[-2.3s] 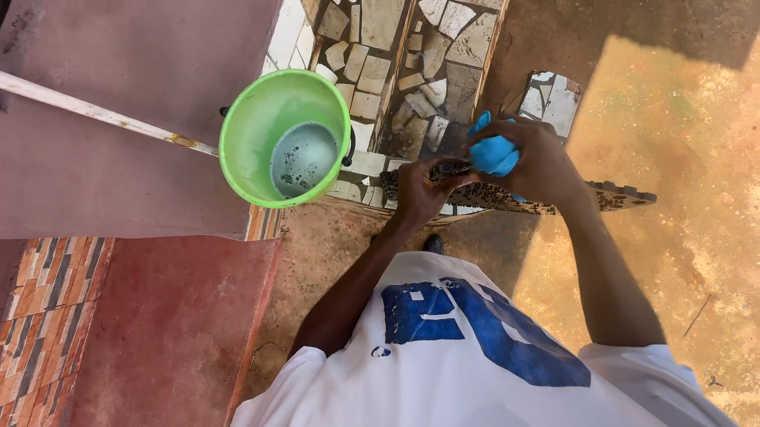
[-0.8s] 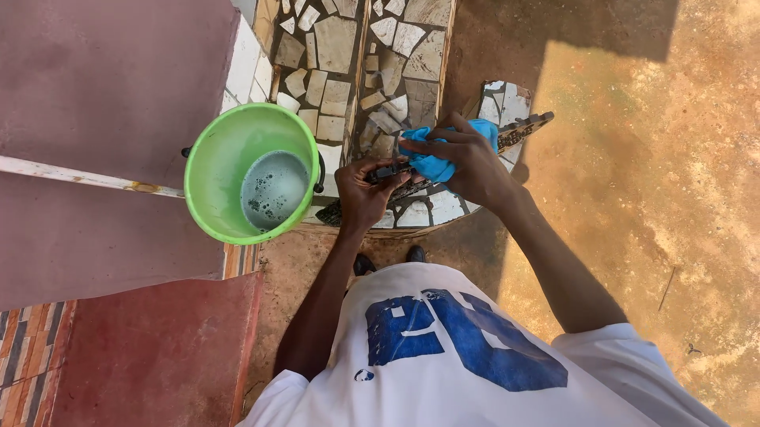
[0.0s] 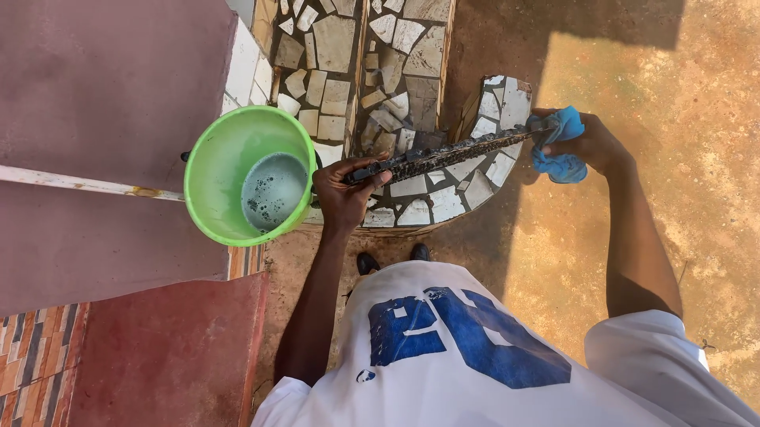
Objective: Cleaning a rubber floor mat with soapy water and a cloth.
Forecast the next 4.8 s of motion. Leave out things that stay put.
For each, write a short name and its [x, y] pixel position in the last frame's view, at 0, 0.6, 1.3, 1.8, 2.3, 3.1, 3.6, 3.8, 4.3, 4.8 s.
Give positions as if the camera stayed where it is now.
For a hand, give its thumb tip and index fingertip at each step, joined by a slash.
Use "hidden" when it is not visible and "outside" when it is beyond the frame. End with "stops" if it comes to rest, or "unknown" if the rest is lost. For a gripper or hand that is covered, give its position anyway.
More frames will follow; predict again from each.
black perforated rubber mat: [442, 157] [423, 149] [484, 136] [420, 156] [457, 136] [481, 157] [457, 160] [461, 157] [483, 161] [460, 161]
blue cloth: [559, 145] [544, 104] [422, 154] [412, 177] [431, 178] [432, 176] [466, 157] [551, 141] [443, 165] [462, 158]
left hand: [386, 174]/[379, 159] [328, 177]/[309, 160] [405, 187]/[399, 163] [399, 196]/[403, 178] [382, 208]/[399, 181] [382, 193]/[389, 177] [379, 184]/[381, 172] [380, 184]/[382, 172] [378, 184]/[377, 173] [376, 177]/[375, 168]
right hand: [541, 150]/[537, 118] [517, 105]/[536, 88] [415, 174]/[411, 156] [416, 184]/[404, 165] [430, 188]/[418, 156] [430, 183]/[431, 167] [486, 166]/[465, 135] [560, 159]/[560, 117] [424, 173]/[410, 151] [459, 165]/[455, 148]

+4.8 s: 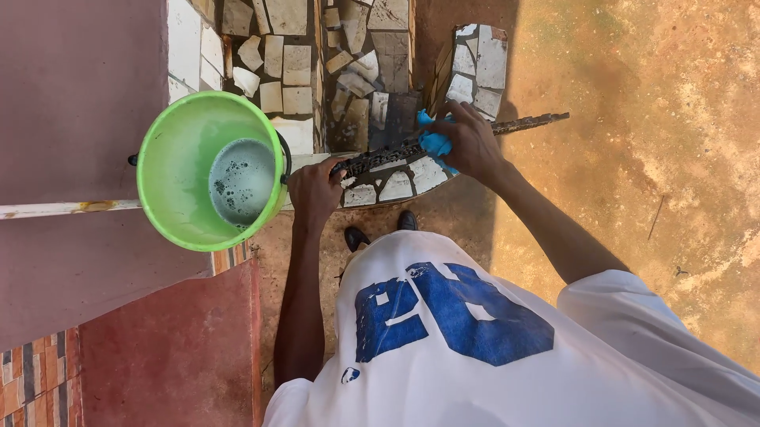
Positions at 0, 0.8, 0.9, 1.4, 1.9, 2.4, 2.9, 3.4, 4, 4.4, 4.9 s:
black perforated rubber mat: [433, 145] [459, 138] [461, 133] [449, 142] [449, 164] [437, 169] [415, 160] [409, 150] stops
blue cloth: [435, 142] [422, 147] [407, 145] [594, 127] [563, 172] [566, 181] [540, 189] [448, 172] [300, 186] [226, 200] [214, 218]
left hand: [345, 172]/[344, 161] [348, 169]/[345, 159] [347, 167]/[342, 156] [347, 171]/[343, 159] [356, 212]/[366, 197] [360, 231]/[370, 213] [365, 235]/[372, 217] [386, 196]/[372, 181] [283, 193]/[269, 180] [185, 195]/[190, 175] [203, 236]/[187, 232]
right hand: [432, 150]/[426, 133] [395, 156]/[383, 137] [413, 153]/[402, 136] [594, 114]/[604, 109] [591, 119]/[555, 142] [561, 152]/[547, 149] [530, 171]/[537, 163] [467, 162]/[456, 152] [322, 165]/[321, 152] [249, 187]/[246, 157] [231, 191]/[219, 153]

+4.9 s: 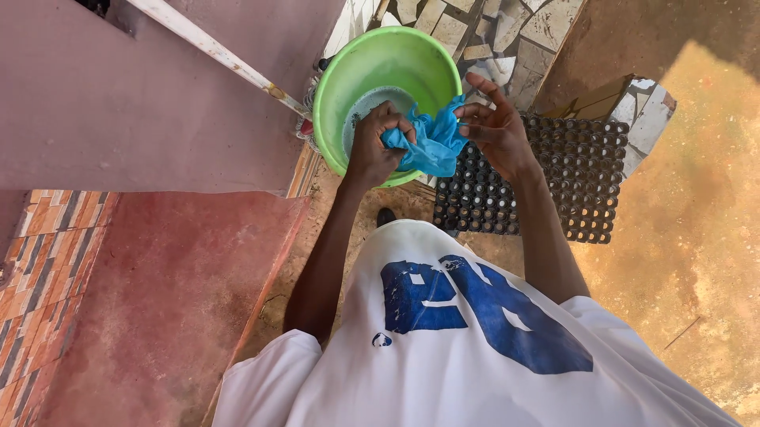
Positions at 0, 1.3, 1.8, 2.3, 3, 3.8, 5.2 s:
blue cloth: [430, 140] [369, 107] [364, 130] [404, 76] [373, 83] [387, 85] [512, 181]
left hand: [408, 151]/[407, 139] [324, 136]/[326, 119] [328, 130]/[329, 117] [398, 129]/[377, 89] [359, 49]/[364, 36] [410, 128]/[399, 93] [466, 152]/[454, 134]
right hand: [467, 125]/[471, 84] [370, 113]/[362, 107] [364, 123]/[367, 120] [413, 59]/[405, 43] [401, 122]/[408, 89] [389, 65]/[386, 46] [514, 177]/[521, 170]

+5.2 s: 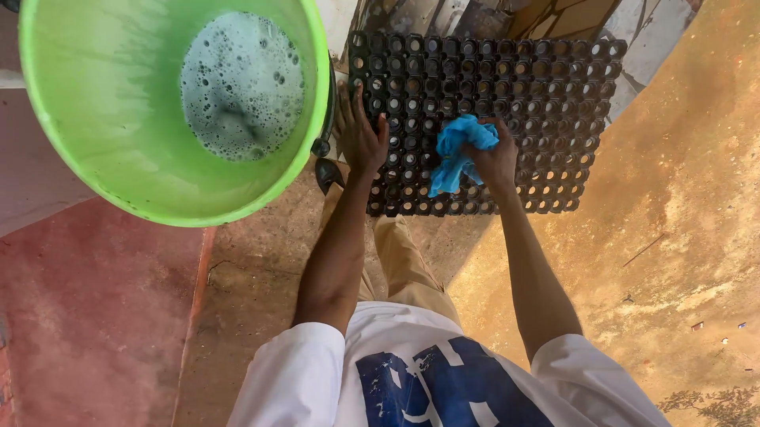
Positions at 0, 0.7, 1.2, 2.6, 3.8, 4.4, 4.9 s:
blue cloth: [461, 151] [419, 127] [428, 118] [415, 104] [396, 102] [387, 99] [389, 90]
left hand: [382, 111]/[356, 80] [375, 107]/[348, 74] [374, 103]/[344, 71] [373, 93]/[341, 64] [355, 93]/[325, 61] [358, 95]/[311, 60] [357, 90]/[309, 57]
right hand: [462, 147]/[479, 126] [410, 102]/[419, 64] [432, 96]/[443, 79] [397, 78]/[381, 77] [379, 92]/[367, 74] [361, 79]/[348, 71] [357, 64]/[337, 51]

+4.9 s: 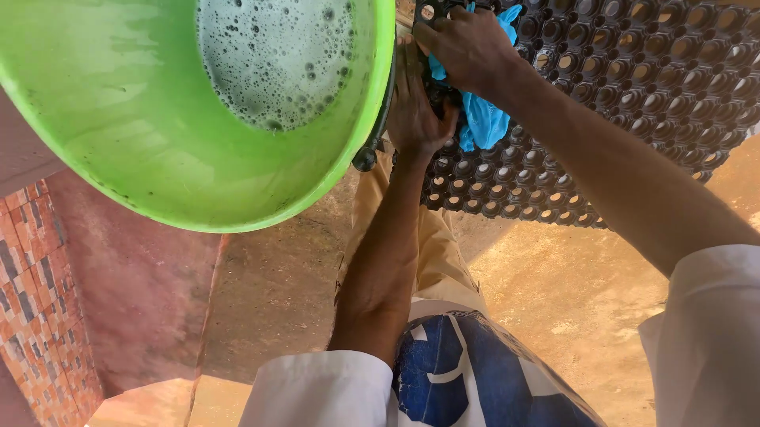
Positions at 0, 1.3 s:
blue cloth: [482, 101] [489, 133]
right hand: [453, 60]/[434, 39] [474, 107]/[485, 85]

